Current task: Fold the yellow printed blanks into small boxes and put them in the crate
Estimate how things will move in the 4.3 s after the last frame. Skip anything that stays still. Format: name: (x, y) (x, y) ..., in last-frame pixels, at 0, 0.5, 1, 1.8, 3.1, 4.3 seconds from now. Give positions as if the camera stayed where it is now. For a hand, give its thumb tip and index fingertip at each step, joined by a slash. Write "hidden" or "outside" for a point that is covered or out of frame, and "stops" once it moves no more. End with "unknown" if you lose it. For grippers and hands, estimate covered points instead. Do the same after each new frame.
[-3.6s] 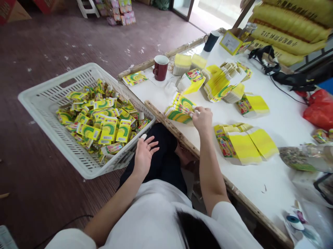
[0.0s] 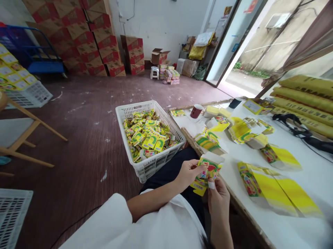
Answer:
yellow printed box blank: (207, 173) (207, 173) (206, 173) (209, 176) (199, 165) (194, 151)
left hand: (209, 166)/(208, 169) (211, 167)/(211, 166) (210, 166)/(209, 165) (208, 170)/(199, 155) (219, 185)/(222, 184) (196, 155)/(199, 141)
right hand: (210, 178)/(208, 176) (209, 179)/(206, 175) (208, 179)/(206, 176) (217, 178)/(215, 175) (205, 181)/(206, 177) unknown

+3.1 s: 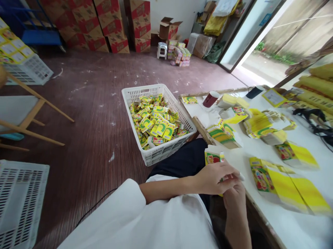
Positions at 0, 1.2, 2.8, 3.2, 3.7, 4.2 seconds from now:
yellow printed box blank: (214, 159) (206, 143) (209, 130) (208, 127) hidden hidden
left hand: (240, 183)/(242, 181) (207, 147)/(213, 133) (206, 136)/(214, 128) (205, 130)/(204, 123) (200, 123)/(194, 116) (218, 118)/(212, 119)

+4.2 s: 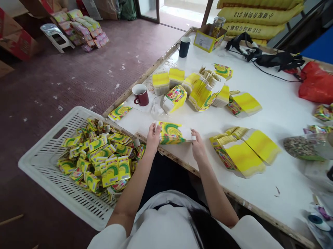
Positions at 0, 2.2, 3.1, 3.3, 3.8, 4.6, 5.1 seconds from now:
yellow printed box blank: hidden (153, 150) (172, 159) (173, 159) (164, 157) hidden hidden
yellow printed box blank: hidden hidden hidden hidden hidden (167, 133) (157, 143)
left hand: (159, 125)/(156, 124) (140, 153)/(156, 147) (178, 170)/(169, 147) (176, 169)/(172, 153) (166, 166)/(161, 148) (86, 163)/(104, 154) (141, 162)/(143, 149)
right hand: (193, 133)/(190, 130) (160, 162)/(164, 155) (173, 154)/(169, 144) (169, 155)/(162, 146) (170, 159)/(160, 146) (177, 139)/(177, 135) (168, 152)/(172, 145)

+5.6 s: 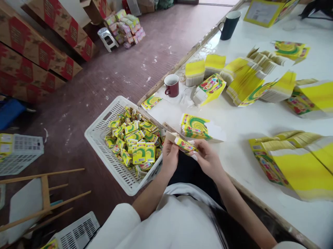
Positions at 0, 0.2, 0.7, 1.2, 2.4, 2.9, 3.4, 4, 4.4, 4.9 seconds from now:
yellow printed box blank: (182, 143) (184, 142) (190, 149) (188, 158) (135, 133) hidden hidden hidden hidden hidden
yellow printed box blank: hidden hidden hidden hidden (195, 123) (194, 125) (177, 134) (175, 141) (177, 140) (188, 154)
left hand: (175, 143)/(178, 139) (169, 141)/(172, 134) (195, 160)/(188, 140) (188, 161)/(192, 150) (146, 135)/(146, 131) (158, 134)/(156, 132) (169, 138)/(171, 134) unknown
right hand: (188, 151)/(188, 147) (202, 148)/(197, 148) (195, 145)/(193, 135) (192, 149)/(180, 137) (192, 141)/(195, 125) (203, 134)/(201, 131) (192, 145)/(192, 141) (181, 153)/(183, 147) (191, 146)/(184, 145) (187, 147)/(183, 133)

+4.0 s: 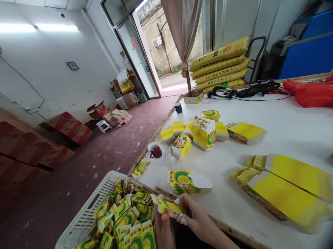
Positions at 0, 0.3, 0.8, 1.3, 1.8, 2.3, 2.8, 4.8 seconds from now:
yellow printed box blank: (168, 206) (168, 204) (185, 218) (177, 212) (176, 219) hidden hidden hidden
yellow printed box blank: hidden hidden hidden hidden hidden (181, 178) (180, 179) (172, 216)
right hand: (178, 220)/(178, 211) (184, 206)/(177, 208) (180, 210)/(175, 193) (180, 214)/(166, 200) (186, 231)/(174, 213) (196, 180)/(192, 178) (193, 186)/(190, 180) (182, 209)/(178, 218)

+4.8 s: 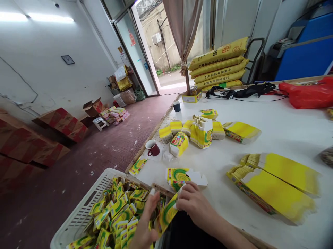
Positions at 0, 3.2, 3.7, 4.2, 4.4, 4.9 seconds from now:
yellow printed box blank: hidden (179, 170) (175, 176) (161, 205) (158, 203) (165, 197)
right hand: (179, 204)/(175, 213) (188, 181)/(188, 176) (185, 188)/(189, 184) (180, 209)/(179, 207) (178, 222)/(180, 214) (174, 207)/(180, 203)

